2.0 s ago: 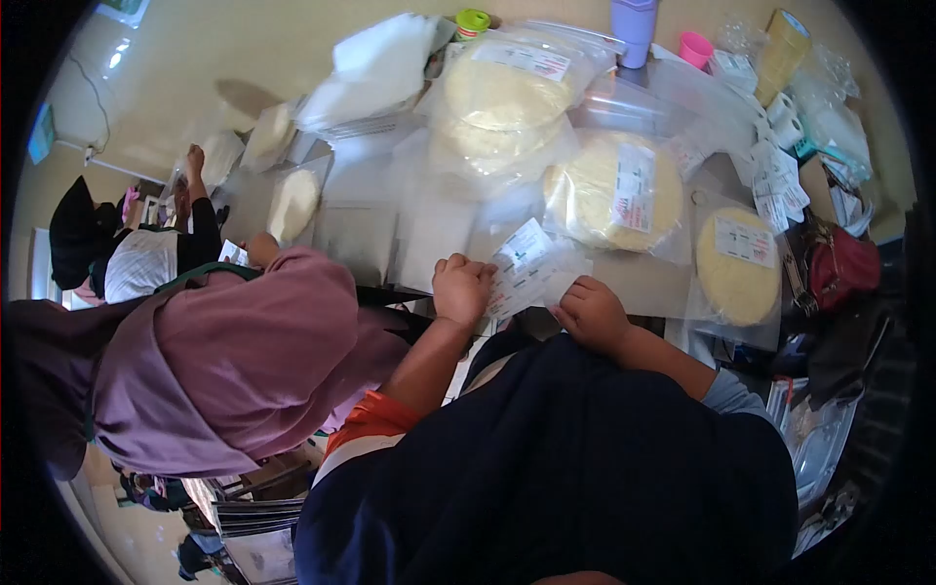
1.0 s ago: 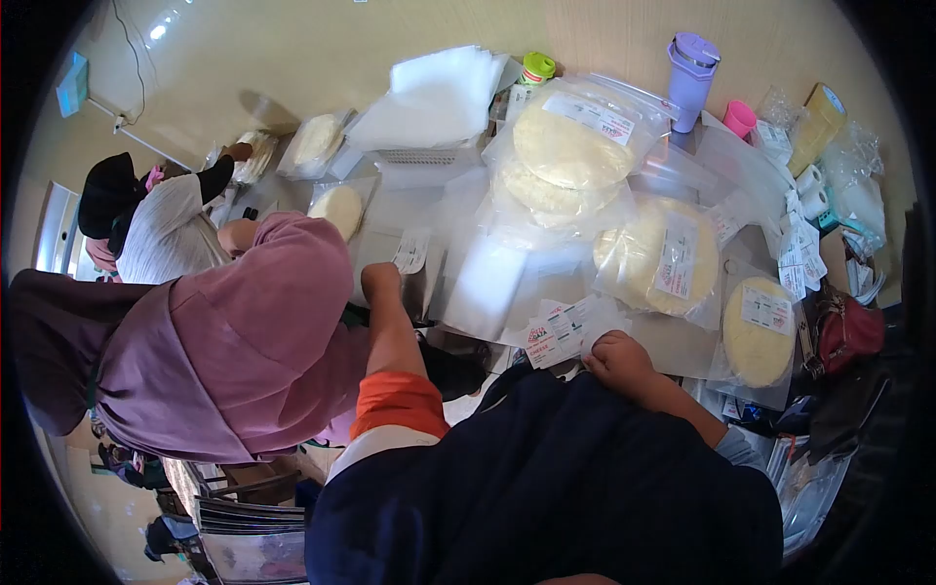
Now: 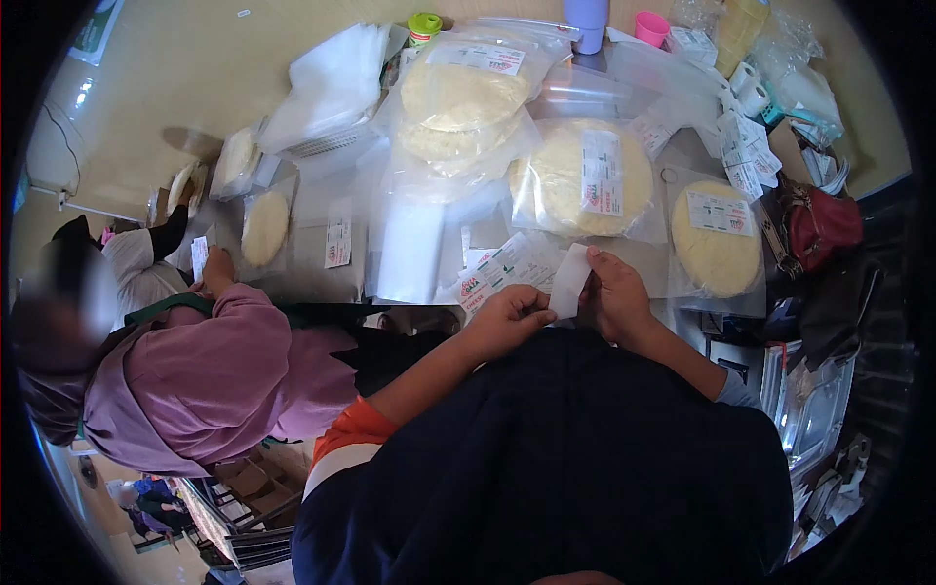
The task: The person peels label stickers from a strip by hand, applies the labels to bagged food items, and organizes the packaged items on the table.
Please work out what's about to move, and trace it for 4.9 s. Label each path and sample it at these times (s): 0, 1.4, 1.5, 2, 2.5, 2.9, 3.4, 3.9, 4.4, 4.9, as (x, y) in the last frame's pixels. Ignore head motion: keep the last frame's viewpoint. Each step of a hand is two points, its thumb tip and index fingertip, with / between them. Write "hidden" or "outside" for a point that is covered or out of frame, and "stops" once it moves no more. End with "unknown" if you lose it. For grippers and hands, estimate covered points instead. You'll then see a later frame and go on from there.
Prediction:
white sticker backing strip: (569, 281) (542, 284) (541, 284) (541, 285) (530, 289) (528, 292) (527, 290) (525, 293) (545, 285) (555, 292)
printed white product label: (494, 278) (508, 266) (506, 266) (501, 264) (491, 259) (450, 250) (335, 260) (335, 229) stops
left hand: (552, 319)/(551, 312) (492, 282)/(487, 282) (494, 284)/(488, 284) (503, 286)/(473, 279) (465, 287)/(451, 283) (424, 268)/(426, 267) (322, 279)/(323, 279) (350, 246)/(329, 240) (529, 311)/(526, 288) (530, 314)/(527, 301)
right hand: (594, 247)/(583, 269) (537, 302)/(543, 301) (535, 310)/(540, 305) (536, 307)/(543, 305) (527, 316)/(533, 310) (526, 317)/(534, 312) (526, 317)/(534, 313) (522, 311)/(534, 309) (550, 266)/(549, 293) (561, 282)/(563, 307)

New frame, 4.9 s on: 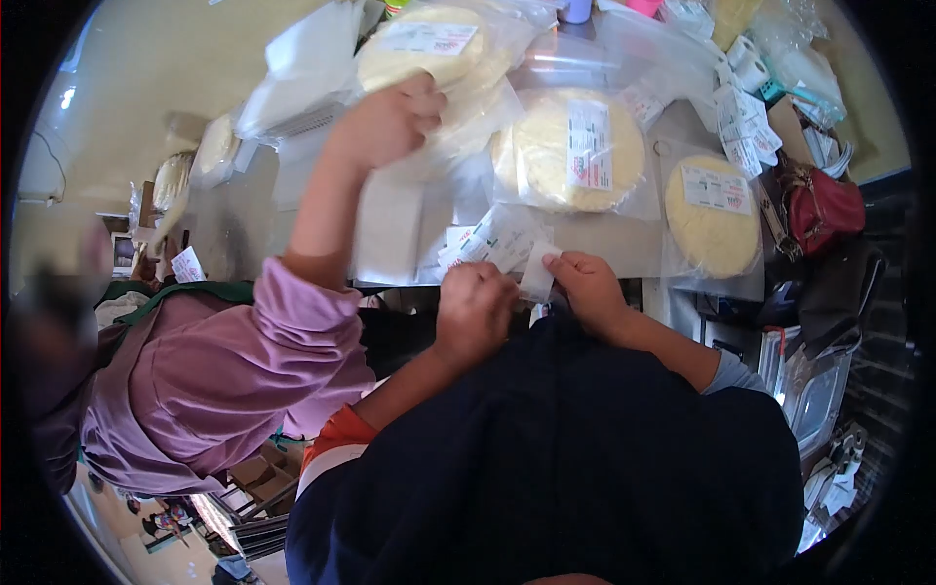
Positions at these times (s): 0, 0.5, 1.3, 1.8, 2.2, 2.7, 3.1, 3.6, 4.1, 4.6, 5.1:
white sticker backing strip: (540, 272) (521, 258) (526, 267) (523, 270) (515, 255) (516, 255) (517, 254) (515, 251) (514, 248) (514, 262) (501, 267)
printed white product label: (490, 246) (487, 239) (487, 240) (486, 242) (463, 229) (377, 219) (369, 223) (327, 235) (323, 224) (318, 225) (317, 235)
left hand: (512, 297)/(509, 283) (484, 258)/(477, 261) (478, 264)/(458, 248) (461, 259)/(442, 251) (438, 239)/(435, 232) (354, 243)/(353, 246) (352, 248)/(352, 248) (319, 258)/(317, 258) (312, 250)/(304, 246) (306, 244)/(293, 242) (407, 266)/(401, 251)
right hand: (546, 262)/(549, 288) (520, 280)/(524, 276) (522, 278)/(529, 274) (516, 266)/(531, 264) (511, 269)/(527, 270) (515, 265)/(531, 266) (514, 263)/(533, 264) (516, 261)/(533, 262) (515, 260)/(535, 262) (512, 257)/(531, 264) (523, 239)/(521, 267)

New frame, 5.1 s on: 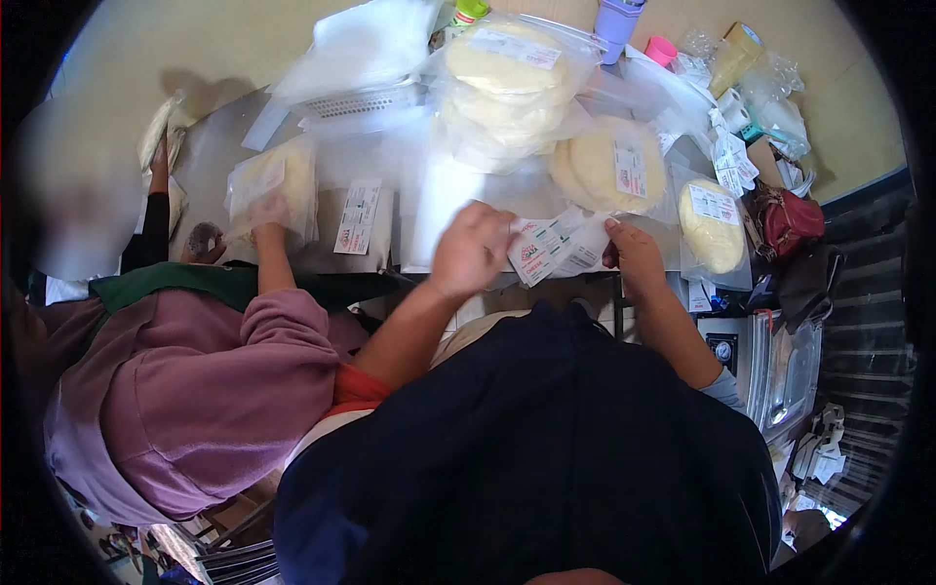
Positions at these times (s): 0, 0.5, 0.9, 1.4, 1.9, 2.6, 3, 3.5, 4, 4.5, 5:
white sticker backing strip: (588, 246) (630, 240) (605, 249) (592, 251) (592, 250) (584, 256) (581, 249) (582, 250) (593, 245) (613, 238) (616, 244)
printed white product label: (546, 247) (552, 248) (557, 249) (554, 238) (555, 239) (541, 226) (471, 215) (361, 209) stops
left hand: (511, 237)/(512, 220) (617, 262)/(631, 252) (561, 237)/(553, 241) (563, 252)/(552, 253) (547, 256)/(515, 232) (517, 223)/(512, 218) (432, 216)/(429, 209) (331, 225)/(328, 227) (400, 198)/(392, 190) (601, 260)/(608, 239) (609, 259)/(608, 247)
right hand: (610, 222)/(607, 246) (639, 226)/(637, 248) (610, 251)/(611, 260) (592, 260)/(594, 262) (593, 257)/(597, 261) (587, 271)/(591, 268) (582, 262)/(589, 261) (582, 261)/(591, 261) (596, 249)/(605, 255) (621, 218)/(617, 239) (617, 236)/(620, 261)

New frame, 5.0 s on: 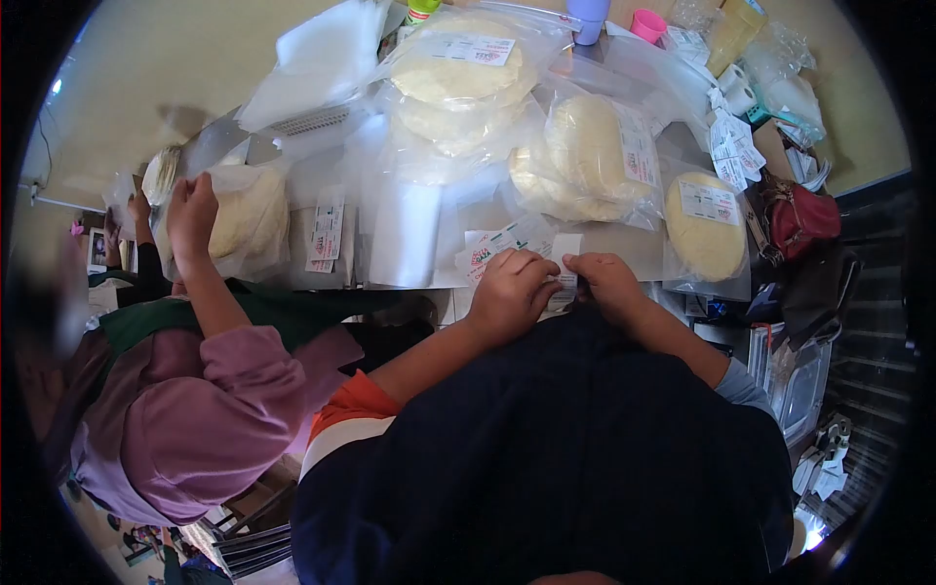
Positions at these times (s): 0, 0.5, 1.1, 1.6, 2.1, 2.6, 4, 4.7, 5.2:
white sticker backing strip: (565, 266) (561, 264) (551, 274) (551, 275) (545, 271) (545, 271) (573, 261) (554, 263) (550, 266)
printed white product label: (507, 244) (528, 246) (529, 241) (519, 242) (504, 241) hidden (331, 223) stops
printed white product label: hidden hidden hidden hidden hidden (500, 255) hidden (520, 240) (503, 247)
left hand: (555, 284)/(551, 273) (511, 257)/(507, 252) (516, 256)/(502, 252) (502, 265)/(479, 240) (468, 245)/(465, 239) (295, 257)/(296, 264) (539, 255)/(535, 245) (520, 258)/(491, 254) (483, 253)/(469, 244)
right hand: (568, 256)/(572, 284) (563, 260)/(570, 279) (548, 291)/(558, 289) (549, 294)/(559, 291) (541, 292)/(551, 289) (543, 290)/(554, 289) (584, 241)/(584, 266) (551, 279)/(560, 280) (549, 274)/(559, 277)

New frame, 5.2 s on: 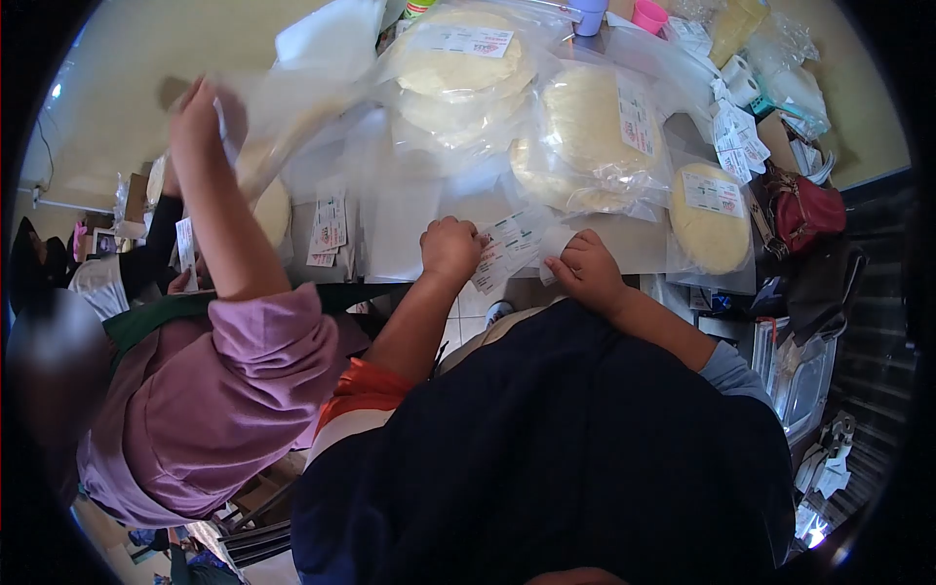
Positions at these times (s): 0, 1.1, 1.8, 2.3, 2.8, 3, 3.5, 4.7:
white sticker backing strip: (551, 257) (553, 266) (553, 264) (549, 270) (542, 271) (548, 262) (563, 244) (560, 283)
printed white product label: (505, 238) hidden (323, 224) (328, 212) stops
left hand: (484, 245)/(470, 236) outside (296, 216)/(291, 217) (327, 238)/(304, 238) (231, 251)/(209, 270) (392, 224)/(385, 213) (548, 268)/(539, 233) (552, 277)/(551, 266)
right hand: (550, 265)/(561, 269) (559, 265)/(576, 282) (559, 258)/(574, 276) (554, 263)/(570, 278) (546, 259)/(563, 273) (555, 238)/(569, 262) (585, 213)/(576, 235) (566, 255)/(569, 282)

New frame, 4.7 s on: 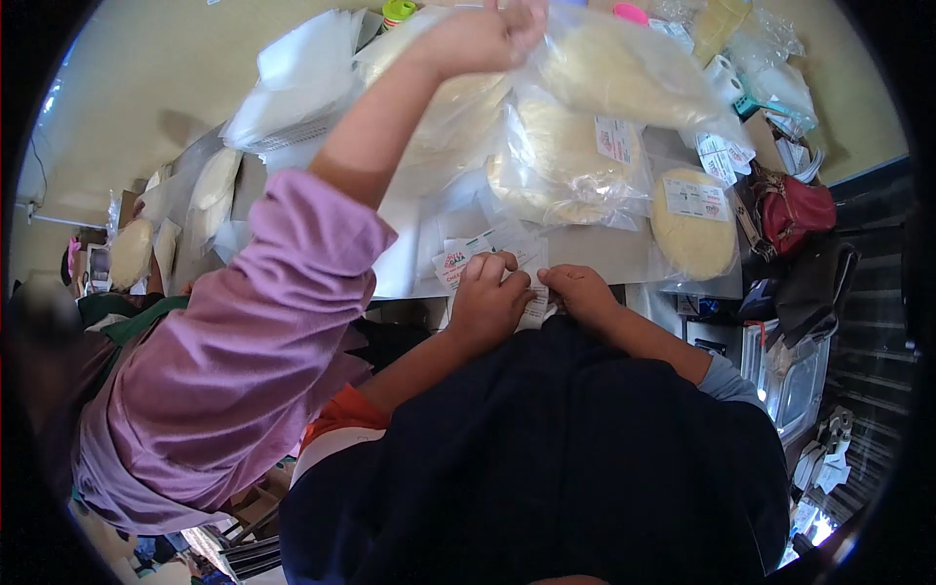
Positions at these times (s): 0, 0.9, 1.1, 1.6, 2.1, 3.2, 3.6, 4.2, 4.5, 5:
white sticker backing strip: (535, 298) (528, 309) (526, 309) (590, 258) (593, 260) (591, 261) (593, 256) (592, 260) (595, 257) (598, 253)
printed white product label: (475, 253) (501, 249) (501, 247) (499, 250) (488, 248) (349, 193) (288, 235) (310, 221) (295, 267) (301, 235)
left hand: (527, 292)/(525, 282) (487, 265)/(478, 263) (492, 268)/(476, 256) (481, 263)/(473, 248) (473, 280)/(457, 243) (333, 212)/(333, 206) (287, 255)/(283, 251) (295, 238)/(294, 234) (276, 274)/(275, 270) (302, 237)/(288, 233)
right hand: (541, 270)/(546, 297) (537, 296)/(547, 292) (535, 295)/(545, 293) (604, 239)/(607, 258) (607, 239)/(616, 255) (607, 237)/(617, 253) (608, 236)/(617, 251) (606, 237)/(616, 251) (606, 237)/(615, 251) (615, 231)/(613, 242)

